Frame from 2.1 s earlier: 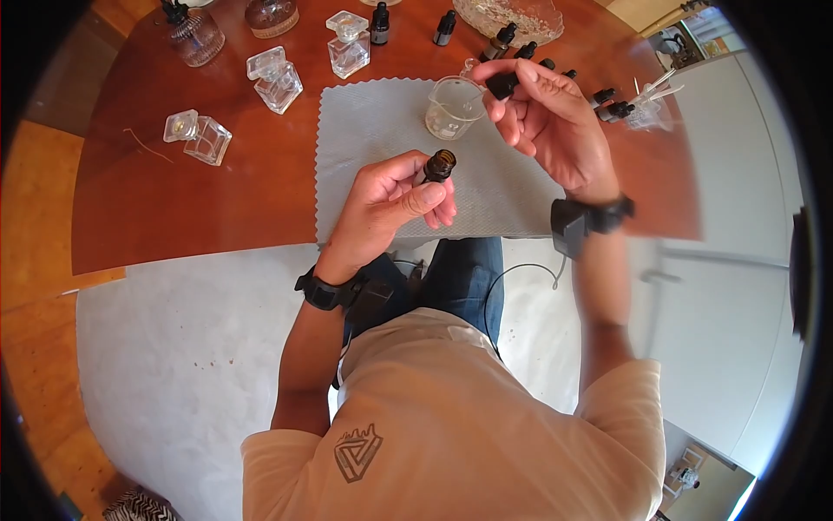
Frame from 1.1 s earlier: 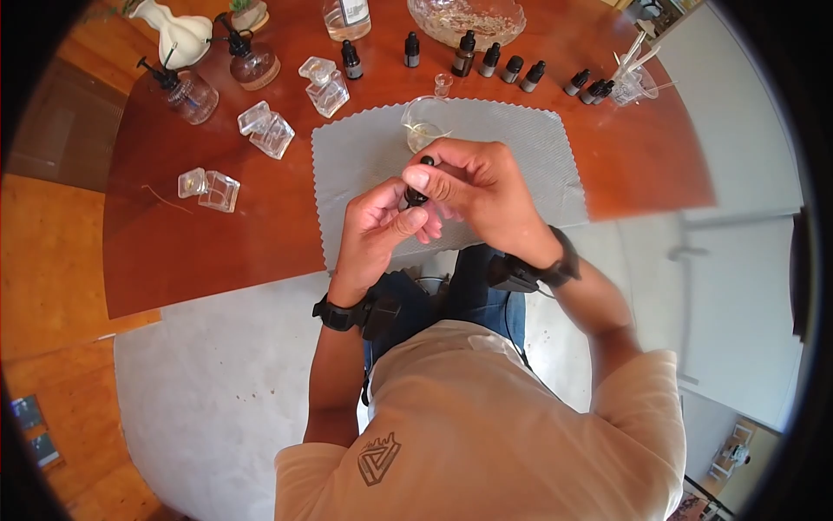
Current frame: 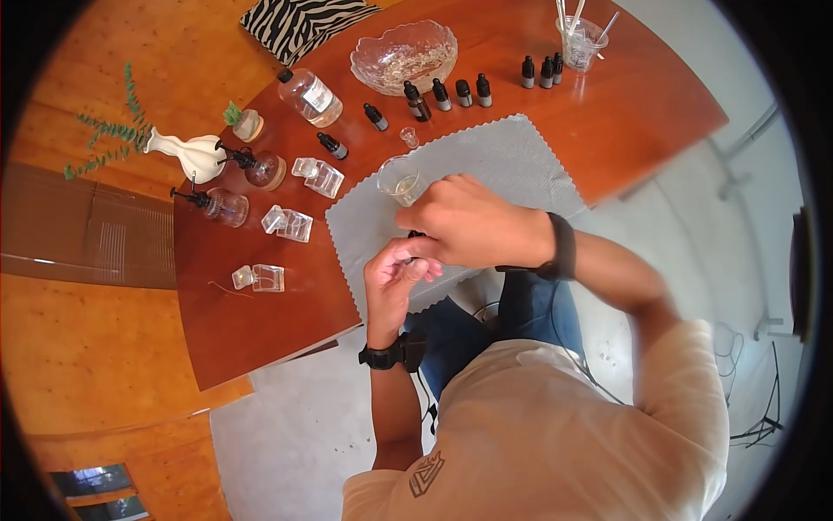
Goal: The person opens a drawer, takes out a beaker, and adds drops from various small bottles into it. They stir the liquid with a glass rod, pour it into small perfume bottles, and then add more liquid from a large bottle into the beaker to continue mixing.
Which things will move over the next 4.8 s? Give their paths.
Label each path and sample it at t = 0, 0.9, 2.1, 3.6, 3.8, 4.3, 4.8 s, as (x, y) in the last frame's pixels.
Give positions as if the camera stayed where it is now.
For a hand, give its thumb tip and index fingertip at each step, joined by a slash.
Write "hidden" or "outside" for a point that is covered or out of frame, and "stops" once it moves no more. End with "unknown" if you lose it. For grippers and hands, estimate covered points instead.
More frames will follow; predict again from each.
small amber bottle with gray label: (408, 253) (411, 258) (412, 290) (513, 403) (537, 444) (553, 449) (569, 454)
black dropper cap: (415, 236) (410, 252) (393, 296) (495, 442) (532, 490) (598, 502) (589, 491)
left hand: (423, 258)/(425, 239) (423, 261)/(425, 245) (392, 303)/(414, 306) (483, 445)/(526, 426) (502, 473)/(552, 467) (568, 514)/(587, 478) (565, 495)/(584, 459)
right hand: (422, 247)/(424, 233) (420, 262)/(421, 243) (414, 287)/(378, 289) (516, 439)/(497, 434) (548, 483)/(537, 483) (575, 519)/(600, 497) (586, 501)/(582, 494)

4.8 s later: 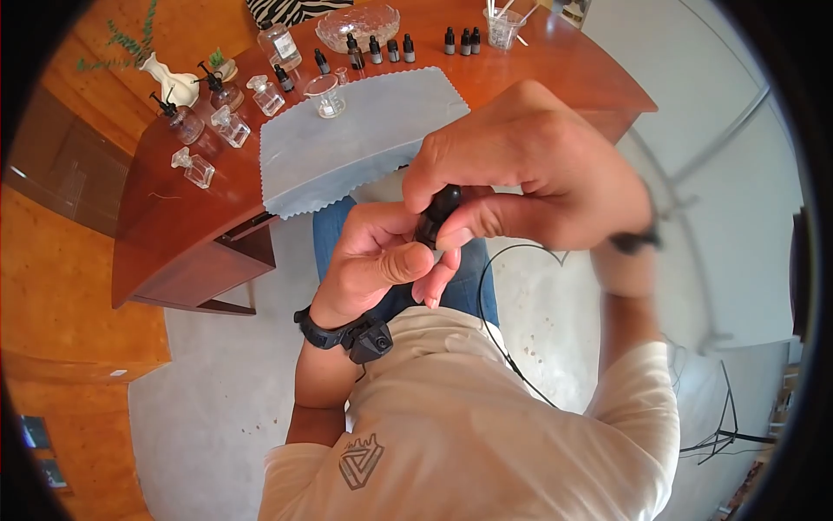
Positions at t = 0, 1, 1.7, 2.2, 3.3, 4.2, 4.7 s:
small amber bottle with gray label: (428, 234) (294, 69) (305, 75) stops
black dropper cap: (442, 206) (289, 57) (296, 61) stops
small amber bottle with gray label: (286, 83) (286, 83) (284, 82) (282, 54) (315, 119) (313, 125) (304, 125)
black dropper cap: (280, 72) (280, 72) (279, 71) (280, 32) (311, 85) (328, 40) (326, 50)
left hand: (419, 253)/(454, 249) (287, 133)/(283, 122) (286, 134)/(285, 128) (277, 126)/(272, 115) (308, 106)/(330, 113) (304, 113)/(322, 120) (295, 116)/(313, 119)
right hand: (450, 247)/(432, 211) (293, 57)/(288, 56) (284, 72)/(275, 70) (282, 42)/(275, 38) (318, 89)/(307, 80) (318, 49)/(320, 50) (318, 50)/(315, 55)

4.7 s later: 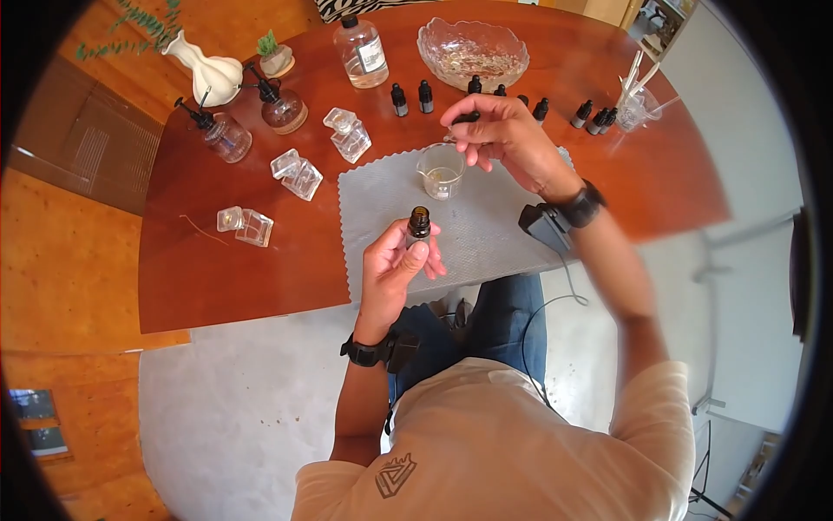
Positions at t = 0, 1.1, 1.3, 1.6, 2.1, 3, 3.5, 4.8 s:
small amber bottle with gray label: (418, 227) (413, 227) (414, 226) (412, 229) (421, 230) (419, 240) (418, 245) (418, 249)
black dropper cap: (465, 121) (448, 143) (446, 147) (445, 144) (455, 163) (421, 229) (430, 220) (423, 239)
left hand: (424, 243)/(436, 231) (421, 241)/(432, 226) (421, 242)/(432, 226) (421, 244)/(430, 226) (433, 243)/(434, 222) (430, 249)/(431, 226) (432, 251)/(435, 228) (433, 261)/(438, 227)
right hand: (457, 121)/(447, 123) (449, 123)/(440, 142) (447, 126)/(440, 145) (446, 122)/(439, 145) (461, 129)/(435, 163) (410, 221)/(421, 223) (426, 231)/(437, 215) (442, 247)/(433, 234)

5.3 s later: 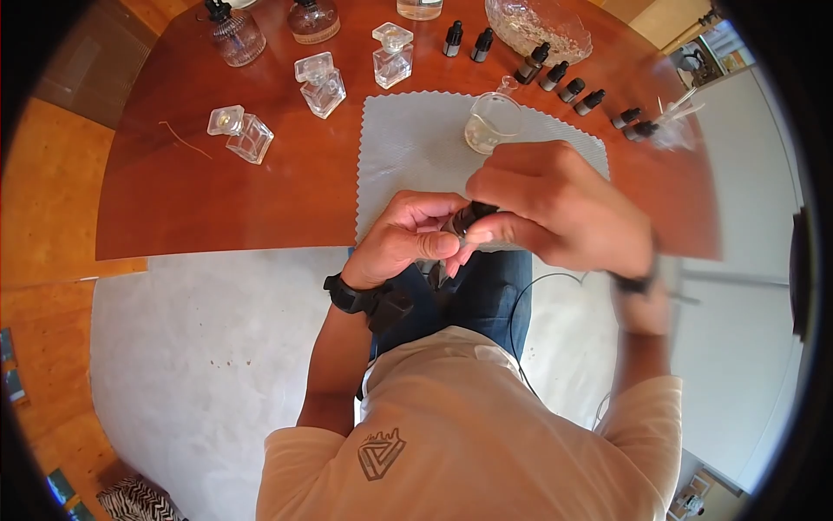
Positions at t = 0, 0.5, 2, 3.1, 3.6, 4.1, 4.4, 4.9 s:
small amber bottle with gray label: (458, 224) (460, 224) (467, 197) (433, 50) stops
black dropper cap: (479, 211) (474, 218) (500, 182) (437, 34) stops
left hand: (456, 244)/(483, 233) (460, 241)/(484, 225) (493, 217)/(493, 181) (438, 162)/(433, 136) (443, 167)/(441, 150) (438, 160)/(436, 154) (435, 159)/(434, 154) (432, 162)/(433, 152)
right hand: (492, 231)/(486, 211) (493, 228)/(490, 212) (516, 200)/(521, 176) (443, 18)/(434, 4) (593, 180)/(590, 173) (571, 216)/(579, 177) (576, 223)/(580, 187) (586, 215)/(590, 194)

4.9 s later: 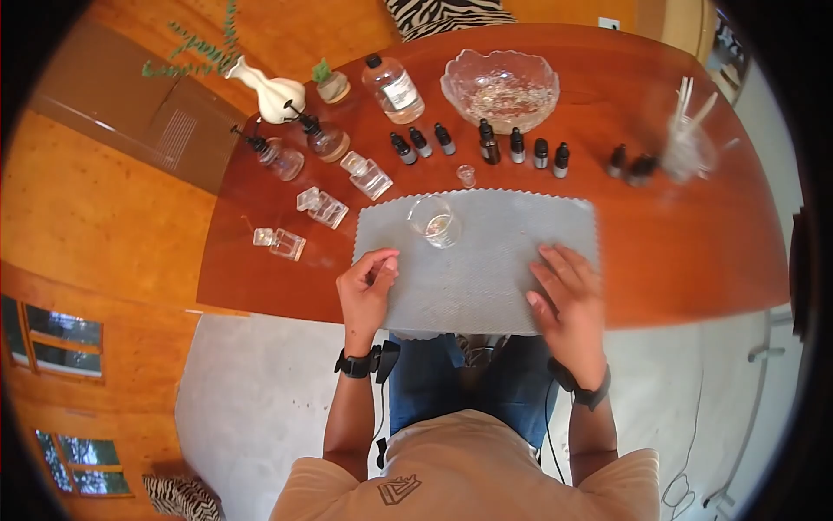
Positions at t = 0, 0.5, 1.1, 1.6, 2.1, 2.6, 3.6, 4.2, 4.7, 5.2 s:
large clear labeled bottle: (393, 91) (393, 91) (392, 91) (301, 71) (412, 307) (454, 353) (437, 362) (360, 248) (364, 233) (366, 232)
black screw cap: (374, 60) (374, 60) (375, 53) (280, 9) (364, 313) (424, 347) (404, 347) (504, 264) stops
left hand: (392, 262)/(395, 253) (391, 265)/(392, 257) (374, 272)/(376, 262) (367, 268)/(365, 250) (438, 339)/(373, 271) (436, 412)/(446, 312) (397, 407)/(441, 325) (362, 287)/(338, 220) (370, 266)/(353, 203) (367, 263)/(362, 203)
right hand: (537, 295)/(541, 273) (538, 291)/(541, 284) (365, 64)/(377, 56) (269, 29)/(289, 19) (353, 325)/(360, 308) (429, 375)/(417, 346) (408, 365)/(390, 348) (505, 257)/(496, 253) (504, 260)/(496, 256) (501, 264)/(496, 259)

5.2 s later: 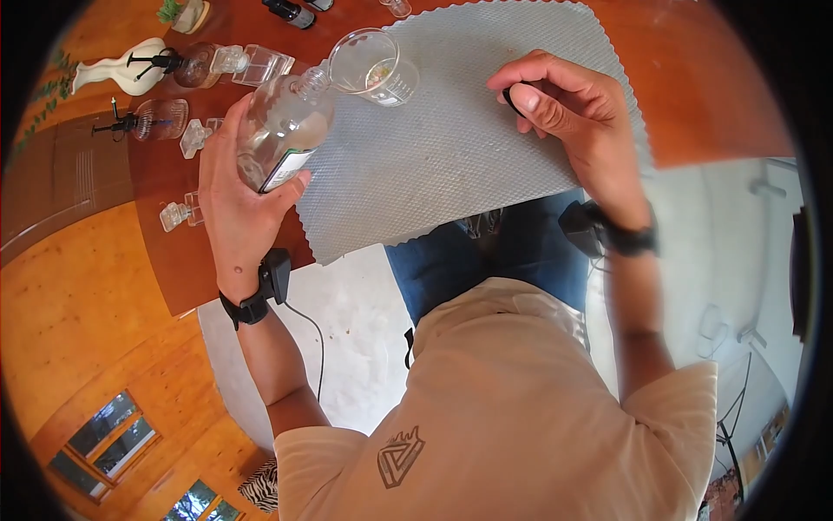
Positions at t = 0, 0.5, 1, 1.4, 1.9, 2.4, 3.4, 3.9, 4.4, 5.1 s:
left hand: (299, 173)/(250, 99) (295, 167)/(252, 93) (287, 167)/(250, 92) (284, 166)/(251, 91) (284, 166)/(250, 89) (280, 166)/(250, 88) (277, 169)/(251, 84) (278, 166)/(254, 82) stops
right hand: (511, 93)/(495, 90) (515, 94)/(497, 94) (511, 103)/(496, 100) (511, 105)/(496, 101) (508, 109)/(495, 102) (509, 108)/(497, 104) (515, 108)/(506, 104) stops

